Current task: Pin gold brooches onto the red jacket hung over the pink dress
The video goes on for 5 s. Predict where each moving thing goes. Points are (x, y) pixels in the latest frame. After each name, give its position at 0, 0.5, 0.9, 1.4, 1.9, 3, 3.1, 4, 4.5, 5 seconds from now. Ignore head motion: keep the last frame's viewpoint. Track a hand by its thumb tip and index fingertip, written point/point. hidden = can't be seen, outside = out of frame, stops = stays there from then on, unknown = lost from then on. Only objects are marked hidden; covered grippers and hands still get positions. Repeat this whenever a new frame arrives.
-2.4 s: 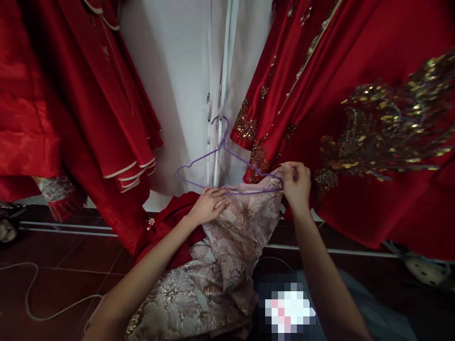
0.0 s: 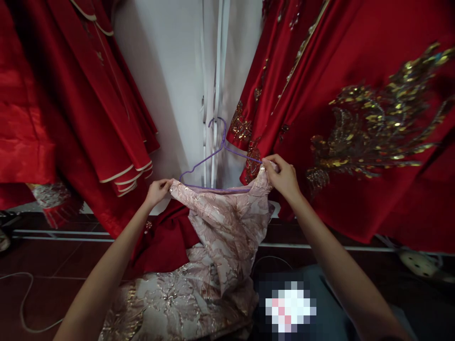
pink brocade dress: (217, 258) (217, 258) (216, 258) (213, 259) (215, 265) (167, 287) stops
purple wire hanger: (225, 158) (224, 157) (220, 160) (222, 161) (219, 161) (218, 155) (217, 154) (216, 146) stops
short red jacket with gold brooches: (165, 239) (165, 239) (165, 239) (167, 239) (181, 215) (197, 208) (196, 206) (203, 204) stops
left hand: (174, 183)/(174, 186) (173, 183)/(171, 188) (179, 173)/(181, 174) (159, 223)/(161, 212) (189, 158)/(188, 160) (189, 165)/(190, 172) (188, 165)/(189, 171) (194, 175)/(195, 174) (204, 200)/(205, 194) (203, 202)/(200, 193)
right hand: (265, 161)/(264, 163) (265, 161)/(263, 163) (259, 166)/(258, 168) (259, 167)/(258, 169) (257, 174)/(257, 177) (236, 168)/(233, 157) (254, 167)/(248, 157) (221, 181)/(221, 182) (213, 196)/(212, 192) (213, 204)/(213, 198)

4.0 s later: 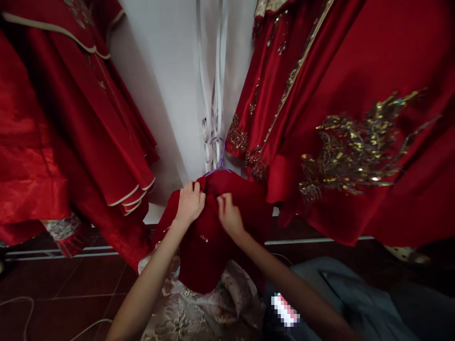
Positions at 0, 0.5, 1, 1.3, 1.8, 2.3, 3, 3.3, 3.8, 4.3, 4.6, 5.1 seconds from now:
left hand: (200, 192)/(201, 190) (212, 215)/(213, 210) (212, 217)/(208, 209) (212, 220)/(211, 218) (216, 221)/(217, 219) (216, 221)/(217, 220) (214, 216)/(214, 219) (214, 216)/(219, 208) (235, 242)/(235, 239) (227, 235)/(219, 227) (210, 226)/(208, 225) (196, 226)/(198, 224)
right hand: (226, 197)/(225, 196) (220, 211)/(219, 208) (222, 220)/(220, 213) (220, 221)/(216, 214) (223, 218)/(219, 210) (220, 218)/(219, 208) (220, 216)/(217, 209) (222, 219)/(225, 201) (237, 226)/(234, 221) (234, 225)/(233, 219) (220, 230)/(219, 222) (201, 230)/(204, 226)

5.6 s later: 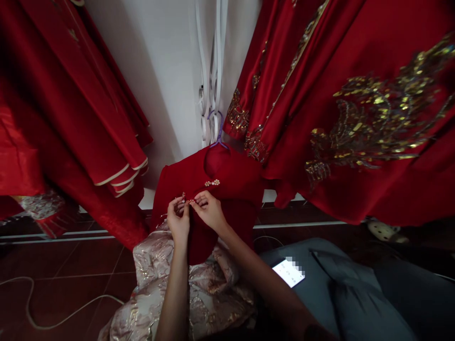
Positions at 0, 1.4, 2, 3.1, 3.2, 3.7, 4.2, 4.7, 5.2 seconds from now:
left hand: (187, 203)/(183, 198) (190, 204)/(186, 197) (188, 207)/(185, 202) (210, 226)/(203, 205) (211, 229)/(204, 206) (210, 218)/(199, 203) (207, 221)/(205, 219) stops
right hand: (193, 204)/(196, 201) (194, 200)/(195, 197) (199, 200)/(197, 198) (229, 219)/(235, 219) (229, 220)/(236, 220) (216, 213)/(220, 214) (214, 217)/(216, 212) (214, 216)/(212, 213) (214, 215)/(216, 207)

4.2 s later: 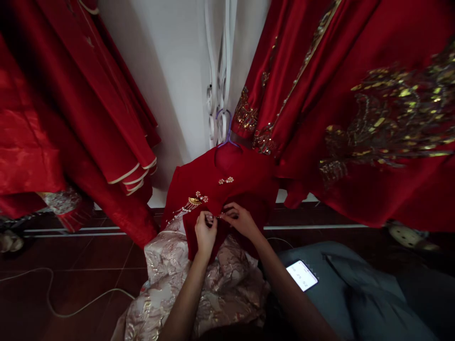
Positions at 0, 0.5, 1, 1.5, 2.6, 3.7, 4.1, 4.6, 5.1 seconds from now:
left hand: (214, 220)/(212, 218) (216, 222)/(214, 220) (217, 221)/(215, 218) (217, 221)/(216, 223) (217, 223)/(216, 219) (212, 225)/(211, 222) (217, 224)/(215, 222) (217, 222)/(214, 222) (199, 200)/(201, 199)
right hand: (222, 217)/(224, 211) (222, 215)/(219, 213) (222, 214)/(224, 206) (222, 215)/(223, 209) (222, 218)/(218, 216) (232, 210)/(227, 208) (225, 217)/(221, 213) (221, 220)/(218, 216) (226, 228)/(222, 225)

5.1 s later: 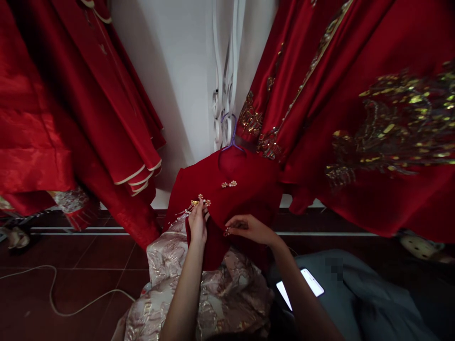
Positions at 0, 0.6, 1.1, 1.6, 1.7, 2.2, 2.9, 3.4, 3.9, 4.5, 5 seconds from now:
pink brocade dress: (210, 298) (210, 298) (210, 298) (210, 298) (210, 298) (210, 298) (222, 276) (228, 263) (228, 265) (230, 265) (232, 265)
purple wire hanger: (232, 144) (232, 144) (232, 144) (232, 144) (232, 144) (232, 144) (234, 152) (235, 157) stops
short red jacket with gold brooches: (223, 203) (224, 204) (225, 207) (228, 207) (228, 207) (218, 205) (184, 237) (185, 228) stops
left hand: (203, 203)/(205, 202) (212, 198)/(215, 201) (232, 188)/(233, 186) (232, 187)/(231, 187) (232, 185)/(231, 185) (186, 178)/(185, 159) (167, 231)/(165, 229) (193, 168)/(192, 174) (207, 196)/(206, 199) (235, 203)/(237, 206) (239, 204)/(240, 207)
right hand: (230, 233)/(226, 229) (234, 238)/(229, 234) (239, 243)/(232, 238) (236, 243)/(229, 238) (235, 240)/(230, 235) (241, 173)/(260, 169) unknown

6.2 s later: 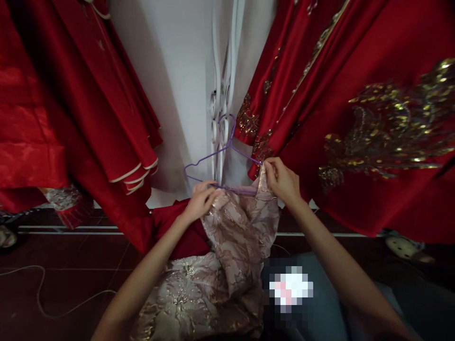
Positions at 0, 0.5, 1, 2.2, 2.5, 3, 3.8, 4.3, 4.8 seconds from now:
purple wire hanger: (230, 159) (234, 158) (233, 159) (230, 157) (229, 156) (229, 155) (227, 152) (228, 147) (228, 147)
short red jacket with gold brooches: (179, 227) (179, 227) (179, 227) (196, 208) (190, 208) (194, 200) (201, 194) (219, 194) (219, 191)
left hand: (216, 194)/(217, 196) (181, 181)/(183, 183) (193, 172)/(195, 171) (210, 157)/(206, 159) (206, 163)/(205, 166) (201, 163)/(203, 163) (209, 168)/(204, 171) (207, 181)/(205, 177) (217, 193)/(216, 189)
right hand: (267, 166)/(264, 164) (273, 158)/(268, 159) (271, 161)/(268, 162) (260, 165)/(264, 171) (228, 169)/(229, 171) (230, 180)/(227, 174) (287, 177)/(289, 170) (226, 190)/(232, 190) (233, 194)/(232, 191)

